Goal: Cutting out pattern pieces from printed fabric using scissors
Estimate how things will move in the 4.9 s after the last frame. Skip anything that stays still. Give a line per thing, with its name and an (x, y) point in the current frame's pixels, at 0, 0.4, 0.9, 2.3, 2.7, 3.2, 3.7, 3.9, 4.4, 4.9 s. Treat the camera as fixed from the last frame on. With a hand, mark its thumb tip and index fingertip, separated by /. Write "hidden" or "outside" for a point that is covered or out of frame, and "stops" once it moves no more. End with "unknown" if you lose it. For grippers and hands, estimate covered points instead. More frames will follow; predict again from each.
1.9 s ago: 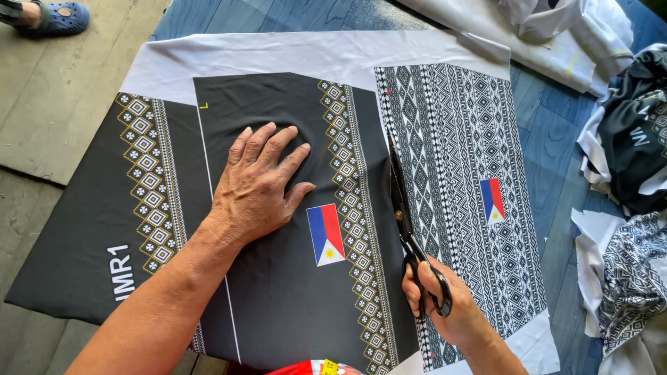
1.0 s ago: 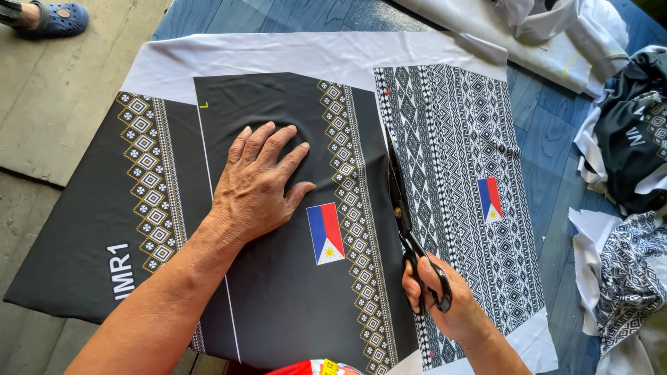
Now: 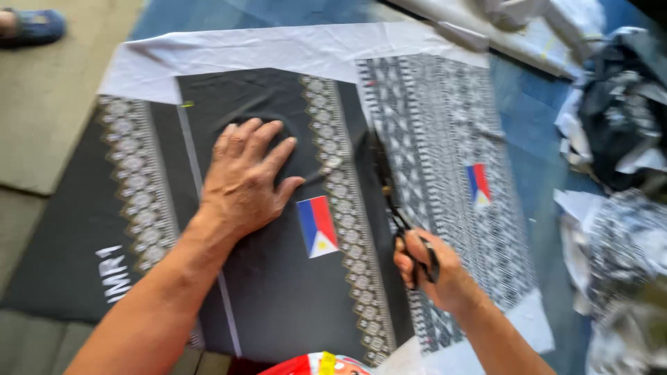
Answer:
black tailor's scissors: (390, 195) (388, 192) (386, 175) (379, 149) (374, 140) (369, 105) (380, 97) (435, 154) (517, 311) (564, 358)
black-and-white geometric patterned fabric piece: (450, 190) (450, 190) (450, 190) (450, 190) (450, 190) (450, 190) (450, 190) (475, 215) (621, 257) (621, 257)
left hand: (300, 179)/(292, 141) (303, 183)/(294, 143) (301, 183)/(292, 143) (298, 183)/(289, 144) (298, 182)/(289, 144) (298, 184)/(289, 146) (297, 182)/(293, 144) (298, 178)/(294, 142) (308, 169)/(307, 134) (506, 289)/(522, 250)
right hand: (408, 240)/(404, 256) (404, 231)/(406, 250) (405, 215)/(399, 235) (396, 179)/(392, 201) (387, 172)/(388, 194) (377, 128)/(377, 151) (375, 114)/(387, 139) (420, 190)/(431, 210) outside outside

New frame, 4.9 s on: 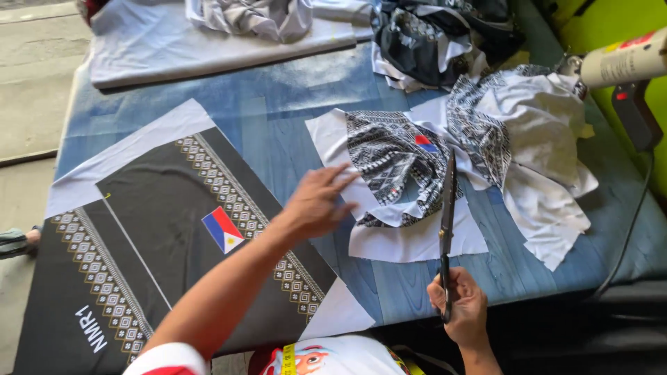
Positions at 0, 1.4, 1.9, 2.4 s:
black tailor's scissors: (446, 233) (450, 243) (393, 229) (345, 187)
black printed fabric with NMR1 lettering: (151, 276) (151, 276) (180, 247) (251, 220)
left hand: (358, 206)/(359, 173) (357, 128)/(369, 105) (252, 150)/(232, 125) (118, 219)/(93, 194)
right hand: (431, 285)/(437, 285) (429, 287)/(436, 287) (379, 285)/(387, 277) (355, 229)/(358, 218)

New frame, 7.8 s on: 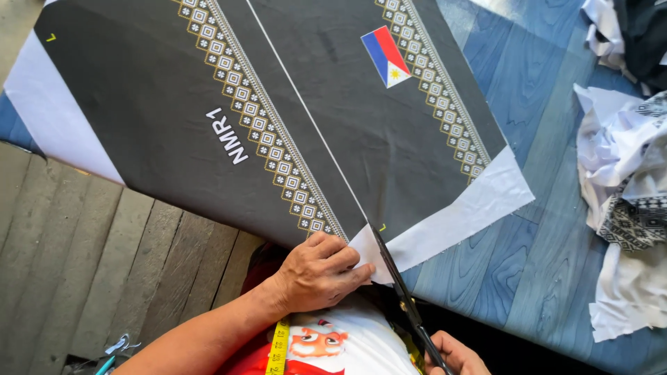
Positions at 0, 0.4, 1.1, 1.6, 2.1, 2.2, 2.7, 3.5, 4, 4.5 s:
black tailor's scissors: hidden (406, 300) (408, 290) (406, 280) (404, 279) (405, 278) (400, 266) (394, 252) stops
left hand: (367, 273)/(371, 268) (367, 270)/(370, 266) (361, 264)/(367, 262) (361, 263)/(365, 262) (361, 266)/(363, 263) (361, 267)/(363, 264) (362, 270)/(360, 265) (365, 276)/(363, 267) (307, 220)/(313, 209) (239, 154)/(225, 93)

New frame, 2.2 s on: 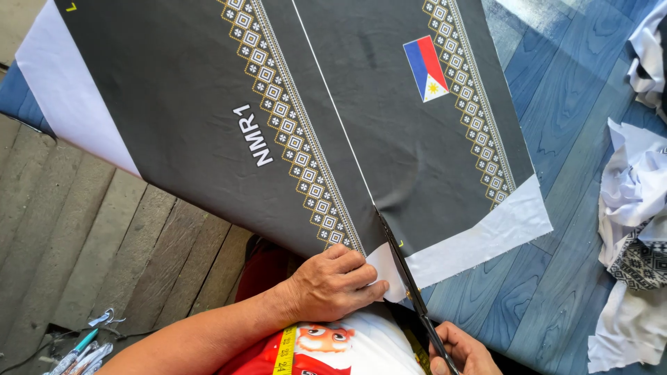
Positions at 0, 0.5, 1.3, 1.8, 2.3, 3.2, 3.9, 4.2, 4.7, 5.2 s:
black tailor's scissors: (414, 293) (411, 281) (407, 268) (405, 266) (404, 268) (398, 261) (399, 253) (396, 245) (394, 242) (388, 226)
left hand: (383, 289)/(384, 284) (383, 292)/(381, 285) (387, 299)/(384, 289) (335, 239)/(342, 228) (264, 159)/(257, 94) (265, 158)/(255, 94) stops
right hand: (426, 357)/(436, 354) (428, 346)/(432, 343) (428, 336)/(429, 334) (425, 329)/(426, 329) (417, 328)/(423, 330) (419, 324)/(414, 326) (415, 320)/(416, 317) (411, 309)/(414, 309) (407, 305)/(413, 306) (405, 286)/(408, 291)

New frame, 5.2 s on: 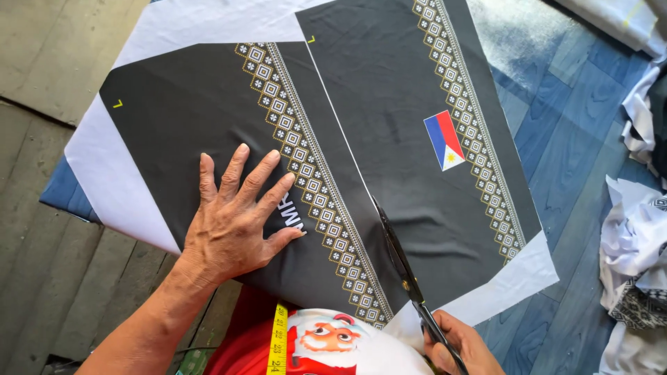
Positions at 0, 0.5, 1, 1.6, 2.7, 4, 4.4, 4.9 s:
black tailor's scissors: (411, 283) (409, 282) (407, 273) (403, 267) (398, 252) (385, 221) (380, 213) (383, 220)
right hand: (432, 349)/(431, 347) (427, 344)/(427, 342) (429, 335)/(428, 334) (418, 327)/(423, 327) (414, 308)/(423, 314) (402, 275)/(403, 280) (400, 268)/(395, 275) (396, 274)/(404, 278)

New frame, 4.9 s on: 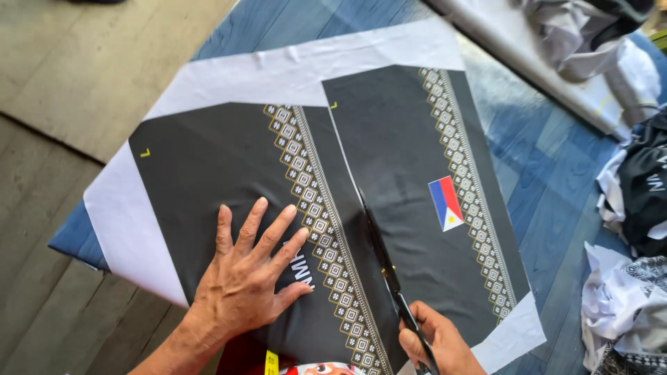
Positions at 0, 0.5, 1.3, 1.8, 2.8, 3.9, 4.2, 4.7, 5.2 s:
black tailor's scissors: (389, 273) (388, 276) (390, 274) (388, 276) (389, 278) (385, 257) (384, 256) (385, 256) (379, 249)
left hand: (310, 287)/(305, 232) (295, 167)/(289, 125) (292, 152)/(277, 97) (294, 152)/(280, 97) (293, 152)/(277, 98) (293, 151)/(277, 97) (292, 152)/(276, 98) (294, 150)/(279, 97) (290, 153)/(274, 99)
right hand: (403, 330)/(408, 333) (413, 337)/(403, 332) (412, 335)/(403, 332) (409, 337)/(402, 330) (406, 336)/(403, 334) (406, 314)/(398, 315) (400, 314)/(397, 314) (400, 314)/(398, 314) (400, 306)/(395, 306)

